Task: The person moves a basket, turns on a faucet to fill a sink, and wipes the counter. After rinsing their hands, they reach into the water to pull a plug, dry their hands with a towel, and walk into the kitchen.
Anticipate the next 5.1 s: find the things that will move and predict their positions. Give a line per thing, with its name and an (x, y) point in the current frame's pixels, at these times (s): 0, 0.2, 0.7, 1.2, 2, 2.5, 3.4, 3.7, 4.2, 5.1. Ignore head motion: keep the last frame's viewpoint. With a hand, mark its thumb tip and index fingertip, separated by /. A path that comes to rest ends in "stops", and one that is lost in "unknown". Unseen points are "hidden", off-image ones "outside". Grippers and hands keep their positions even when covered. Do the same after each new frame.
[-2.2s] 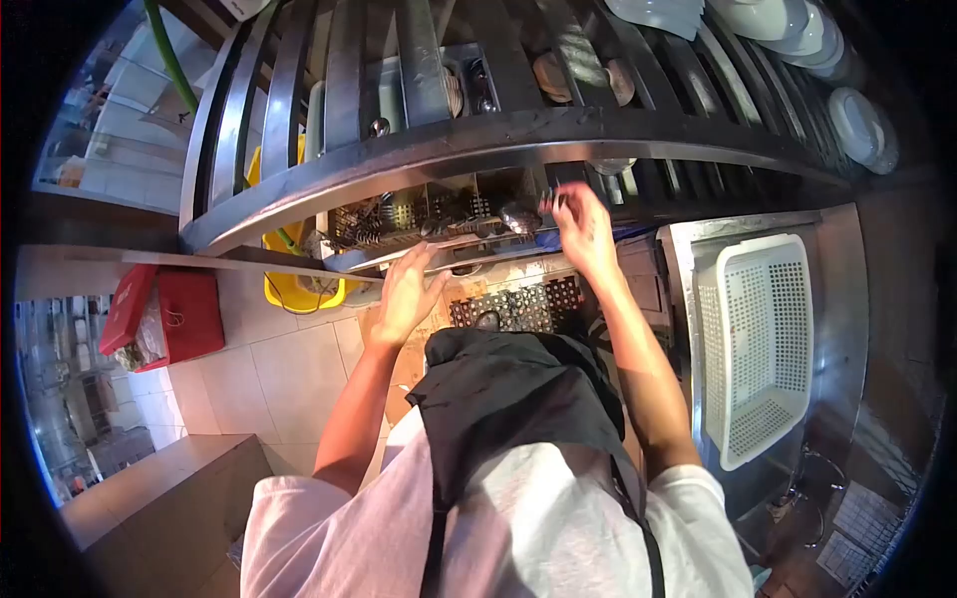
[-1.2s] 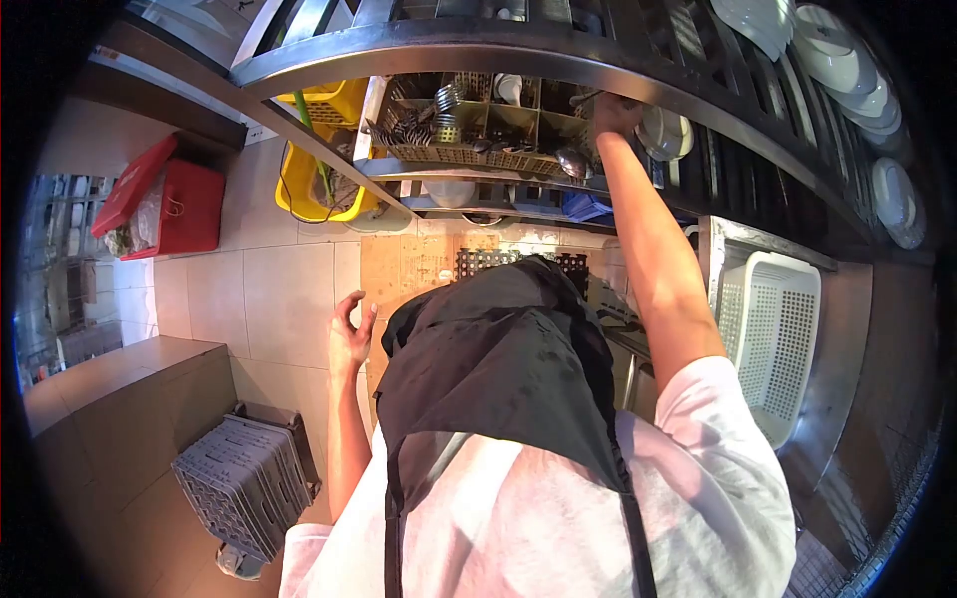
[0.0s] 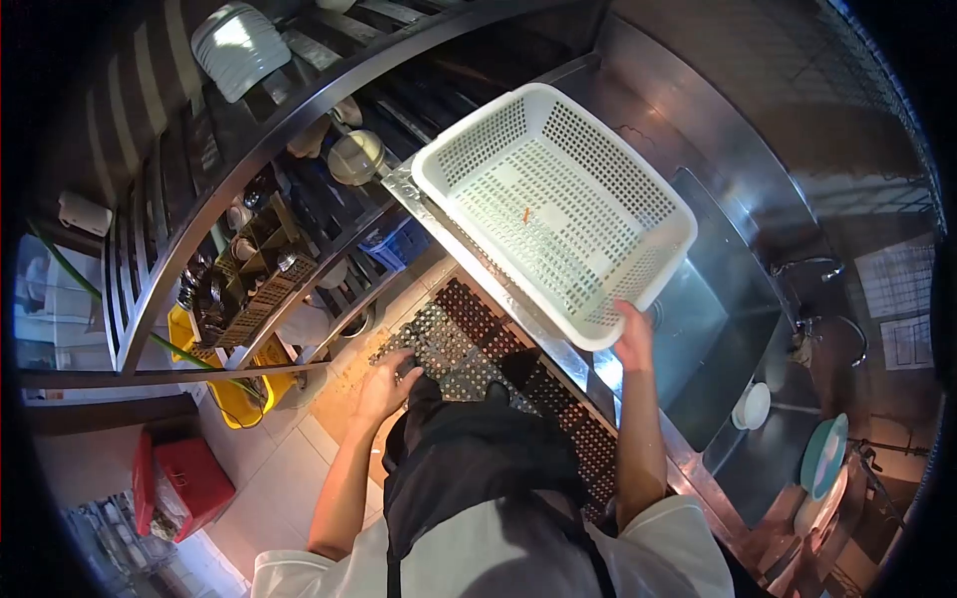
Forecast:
white perforated plastic basket: (553, 212) (559, 223) (795, 394) (797, 449) (813, 458) (779, 372) (513, 48) stops
left hand: (418, 374)/(411, 356) (431, 375)/(424, 357) (389, 373)/(387, 362) (403, 346)/(402, 340) (399, 355)/(399, 347) (388, 332)/(388, 322) (353, 341)/(350, 334) (462, 244)/(443, 201) (613, 214)/(620, 179) (647, 118)/(640, 107)
right hand: (623, 301)/(633, 286) (618, 327)/(629, 299) (755, 510)/(778, 500) (764, 487)/(795, 462) (768, 532)/(801, 532) (722, 525)/(760, 514) (589, 139)/(588, 139) (636, 320)/(639, 315) (655, 387)/(655, 390) (661, 398)/(656, 403)

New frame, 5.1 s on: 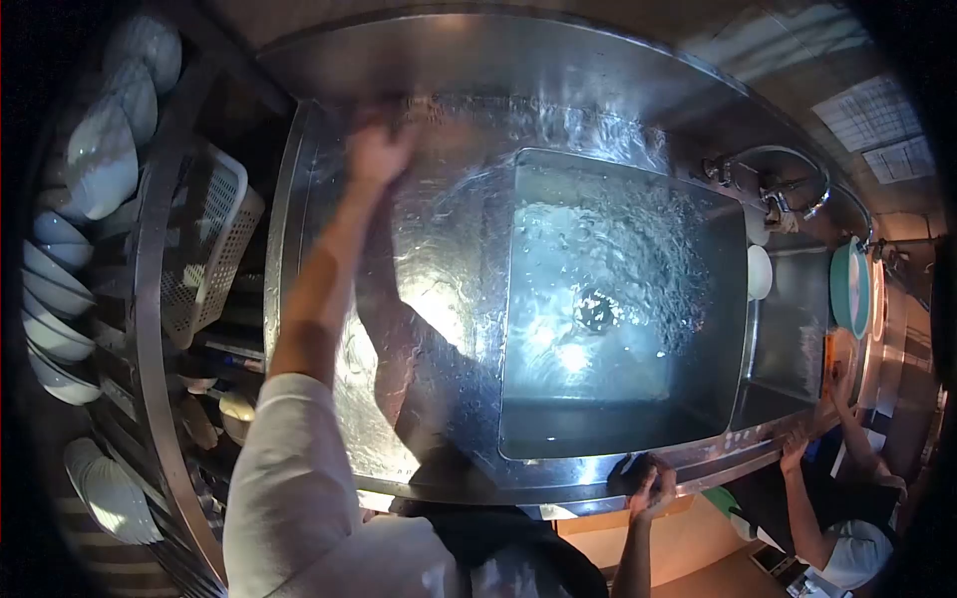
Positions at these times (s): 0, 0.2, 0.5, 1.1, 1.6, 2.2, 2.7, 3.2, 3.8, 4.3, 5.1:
left hand: (420, 133)/(399, 122) (419, 128)/(389, 114) (657, 241)/(655, 222) (439, 347)/(405, 307) (448, 345)/(411, 306) unknown
right hand: (654, 466)/(653, 462) (653, 466)/(652, 463) (656, 468)/(655, 466) (728, 366)/(724, 354) (771, 222)/(752, 202) (716, 175)/(704, 175) (721, 247)/(709, 234) (719, 229)/(710, 219) (737, 173)/(726, 168) (722, 195)/(711, 189) (722, 174)/(715, 172)

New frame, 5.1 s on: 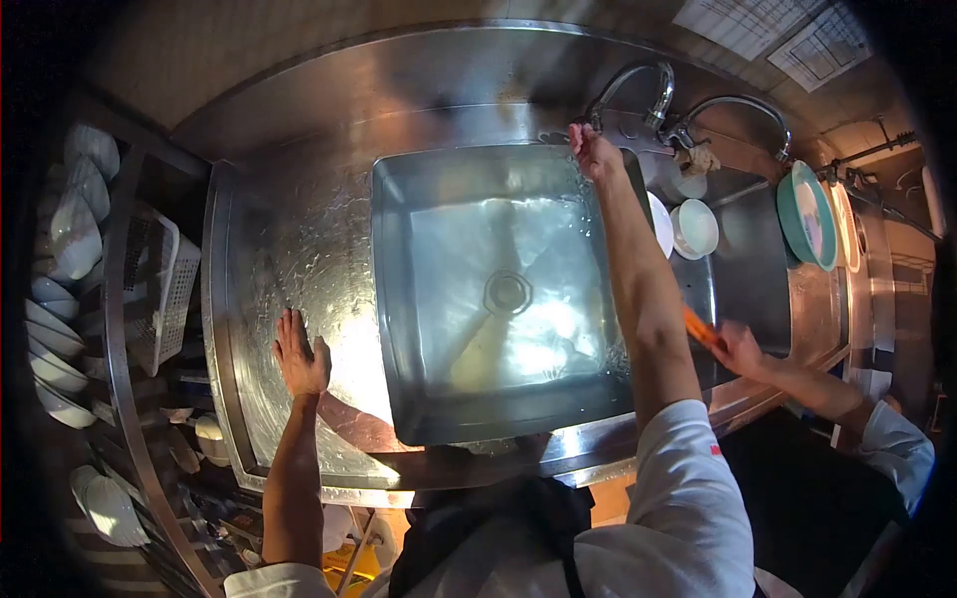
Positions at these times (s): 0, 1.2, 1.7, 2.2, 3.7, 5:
right hand: (587, 124)/(576, 124) (475, 209)/(467, 212) (552, 139)/(583, 120) (528, 177)/(561, 148) (551, 149)/(587, 124) (524, 210)/(554, 172)

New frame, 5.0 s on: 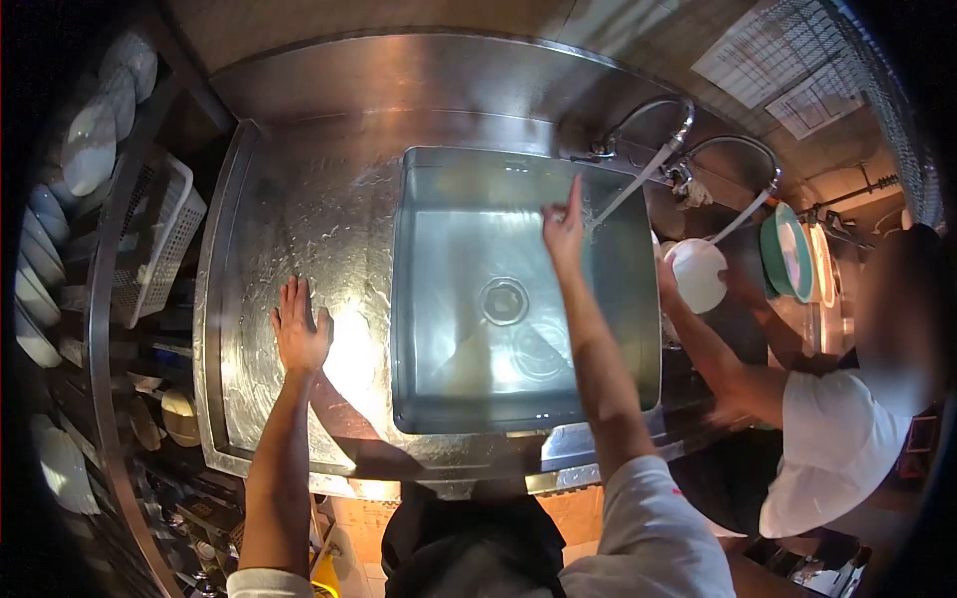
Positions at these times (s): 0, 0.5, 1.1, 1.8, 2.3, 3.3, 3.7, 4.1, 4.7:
left hand: (320, 313)/(301, 280) (325, 334)/(301, 304) (327, 335)/(306, 301) (327, 333)/(310, 298) (328, 331)/(309, 299) (325, 335)/(305, 303) (327, 341)/(303, 309) (418, 501)/(415, 475) outside/(203, 597)
right hand: (548, 211)/(580, 180) (554, 319)/(549, 307) (589, 149)/(584, 144) (598, 172)/(590, 167) (618, 180)/(617, 187) (486, 348)/(501, 310) (520, 370)/(531, 342) (455, 407)/(449, 376) (207, 574)/(186, 554)

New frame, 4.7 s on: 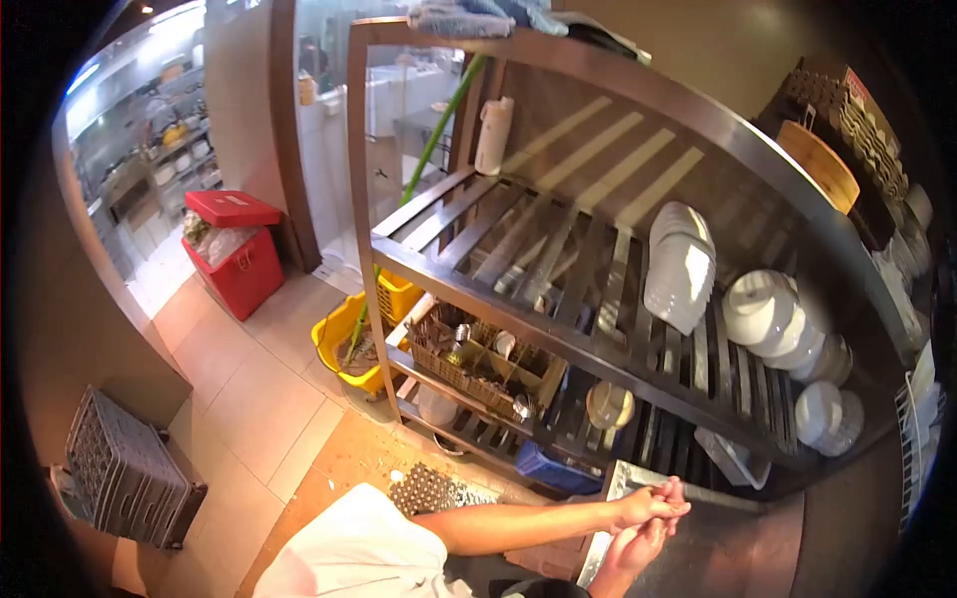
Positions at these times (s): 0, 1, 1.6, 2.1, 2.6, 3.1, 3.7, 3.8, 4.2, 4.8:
light blue towel: (478, 16) (478, 16) (455, 23) (284, 396) (262, 384) (325, 364) (294, 396) (286, 424) (329, 404) (243, 405)
left hand: (686, 508)/(671, 518) (334, 498)/(336, 503) (272, 431)/(281, 431) (270, 409)/(285, 393) (268, 394)/(276, 381) (318, 356)/(317, 347) (298, 399)/(296, 386) (285, 402)/(304, 396) (304, 440)/(320, 441) (295, 421)/(301, 424)
right hand: (659, 513)/(668, 494) outside (514, 20)/(540, 3) (294, 364)/(289, 374) (300, 344)/(269, 369) (330, 366)/(324, 370) (279, 378)/(276, 372) (272, 411)/(263, 369) (251, 357)/(215, 402) (329, 349)/(309, 351)

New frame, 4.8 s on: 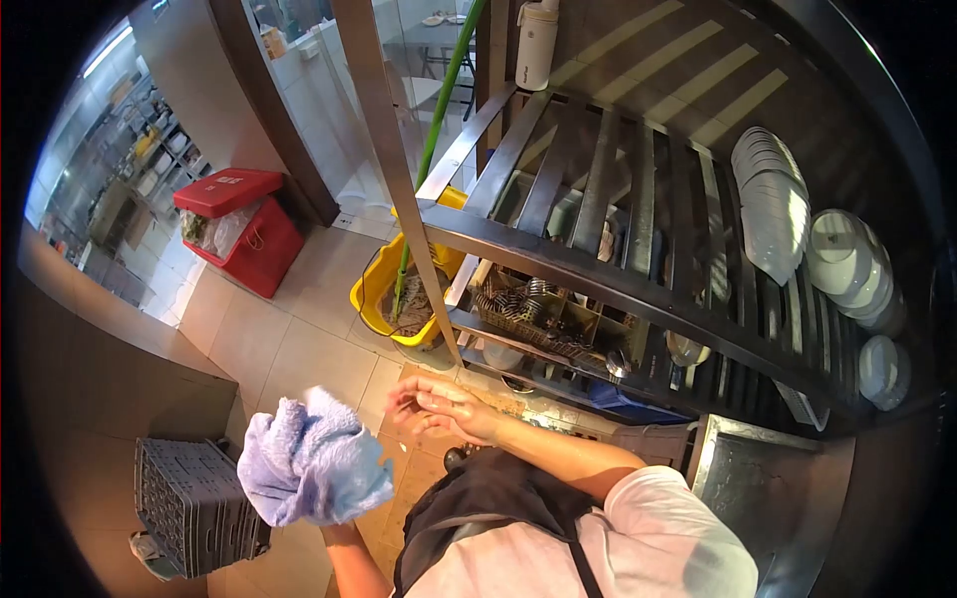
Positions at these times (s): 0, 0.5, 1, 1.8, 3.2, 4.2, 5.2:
light blue towel: (314, 460) (332, 481) (325, 519) (319, 512) (379, 431) (345, 458) (425, 426)
left hand: (385, 470)/(389, 463) (384, 481)/(377, 473) (376, 498)/(361, 493) (317, 480)/(300, 484) (357, 435)/(330, 409) (271, 501)/(294, 463) (378, 450)/(393, 448)
right hand: (417, 408)/(386, 406) (553, 273)/(564, 262) (525, 269)/(533, 252) (499, 289)/(509, 288) (396, 433)/(392, 412) (427, 425)/(424, 411) (405, 377)/(395, 383)

